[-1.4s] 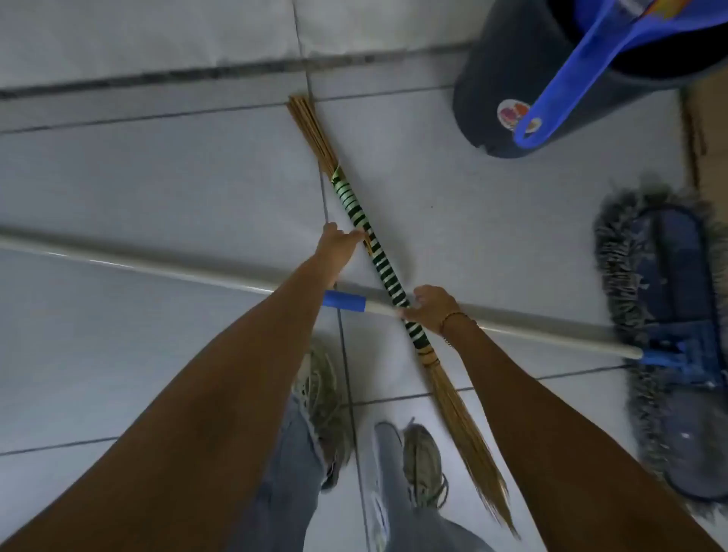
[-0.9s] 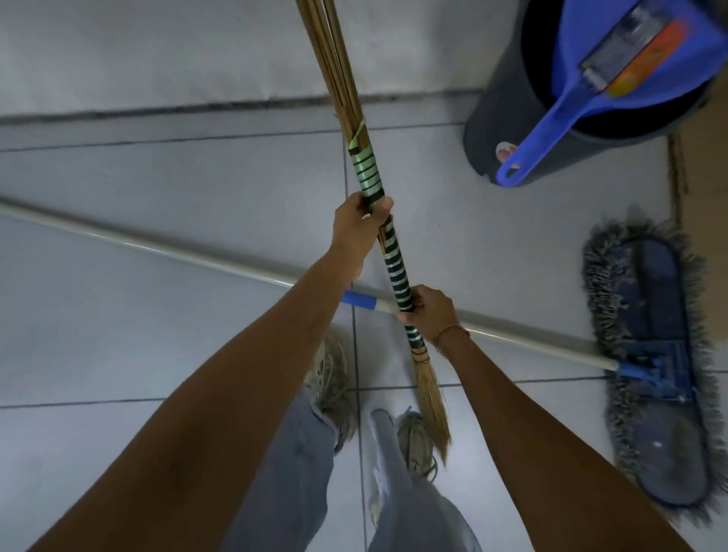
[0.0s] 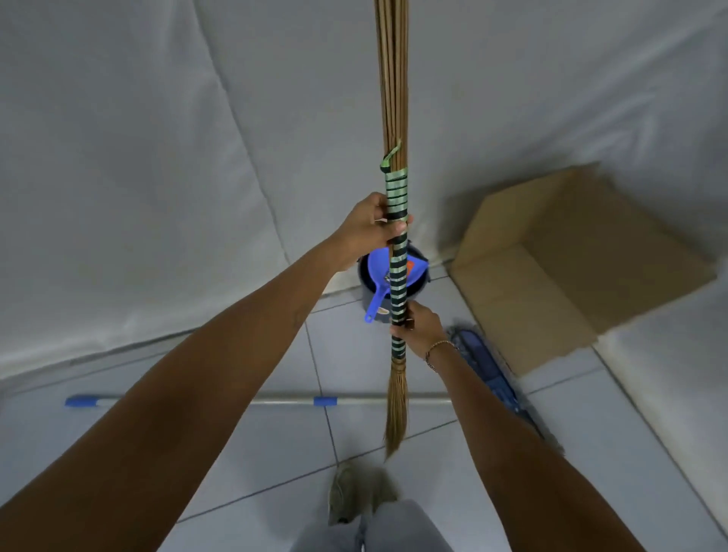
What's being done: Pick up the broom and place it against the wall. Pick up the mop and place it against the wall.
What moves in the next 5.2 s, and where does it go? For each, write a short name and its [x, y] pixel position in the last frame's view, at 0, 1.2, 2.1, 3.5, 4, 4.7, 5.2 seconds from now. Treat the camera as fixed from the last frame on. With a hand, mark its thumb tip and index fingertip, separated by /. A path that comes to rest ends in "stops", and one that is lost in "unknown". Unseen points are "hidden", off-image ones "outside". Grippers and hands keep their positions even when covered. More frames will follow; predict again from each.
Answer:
stick broom with green and black wrap: [398, 290] [691, 346] [637, 211] [544, 214] [545, 210] [514, 255] [514, 255]
left hand: [403, 228]/[399, 213] outside outside [597, 162]/[587, 155] [591, 164]/[583, 159] [582, 212]/[571, 203] [543, 333]/[511, 318]
right hand: [393, 330]/[395, 319] outside [676, 220]/[673, 213] [565, 206]/[564, 207] [566, 204]/[565, 206] [591, 208]/[587, 215] [565, 312]/[548, 303]

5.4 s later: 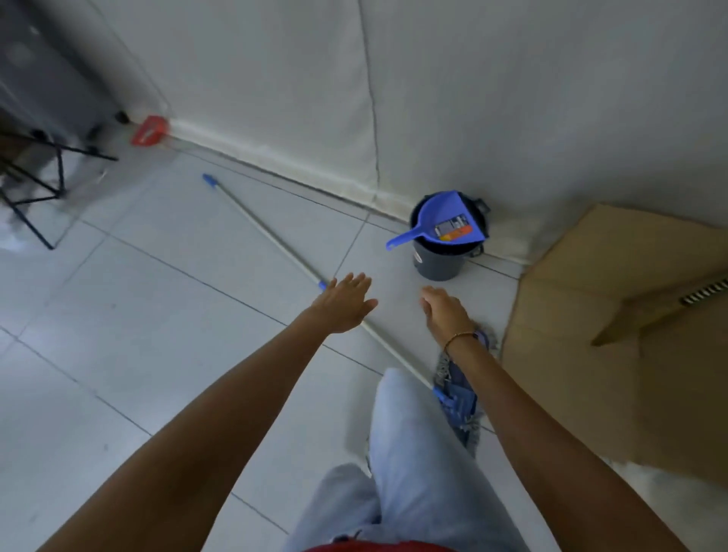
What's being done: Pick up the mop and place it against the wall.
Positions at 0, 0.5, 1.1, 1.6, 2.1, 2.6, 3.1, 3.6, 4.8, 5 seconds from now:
blue flat mop with white handle: [324, 286] [324, 286] [324, 286] [324, 286] [324, 286] [325, 282] [334, 229] [352, 177] [623, 223] [668, 216]
left hand: [374, 300]/[365, 279] [255, 245]/[253, 234] [217, 210]/[220, 206] [244, 202]/[244, 197] [281, 239]/[280, 243] [281, 231]/[286, 240] [294, 140]/[292, 138] outside outside outside
right hand: [424, 299]/[421, 305] [307, 250]/[299, 254] [271, 220]/[267, 221] [291, 242]/[296, 241] [313, 281]/[321, 277] [319, 283]/[325, 280] [335, 238]/[340, 237] [345, 177]/[362, 180] [604, 216]/[618, 221] [649, 212]/[669, 215]

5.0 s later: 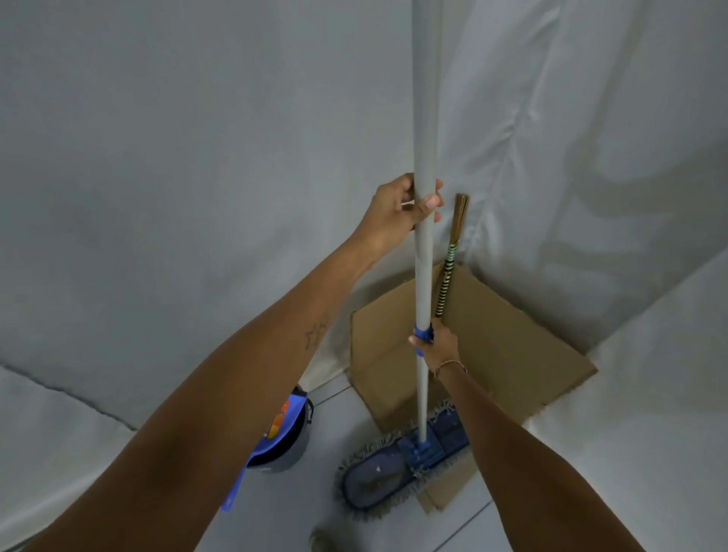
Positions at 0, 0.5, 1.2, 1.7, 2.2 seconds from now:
blue flat mop with white handle: [423, 337] [433, 283] [414, 265] [407, 264] [406, 269]
left hand: [434, 199]/[436, 189] [439, 156]/[436, 150] [417, 159]/[413, 156] [405, 158]/[402, 159] [401, 180]/[385, 178]
right hand: [411, 340]/[419, 329] [421, 289]/[426, 282] [405, 270]/[407, 266] [398, 267]/[401, 263] [410, 274]/[413, 266]

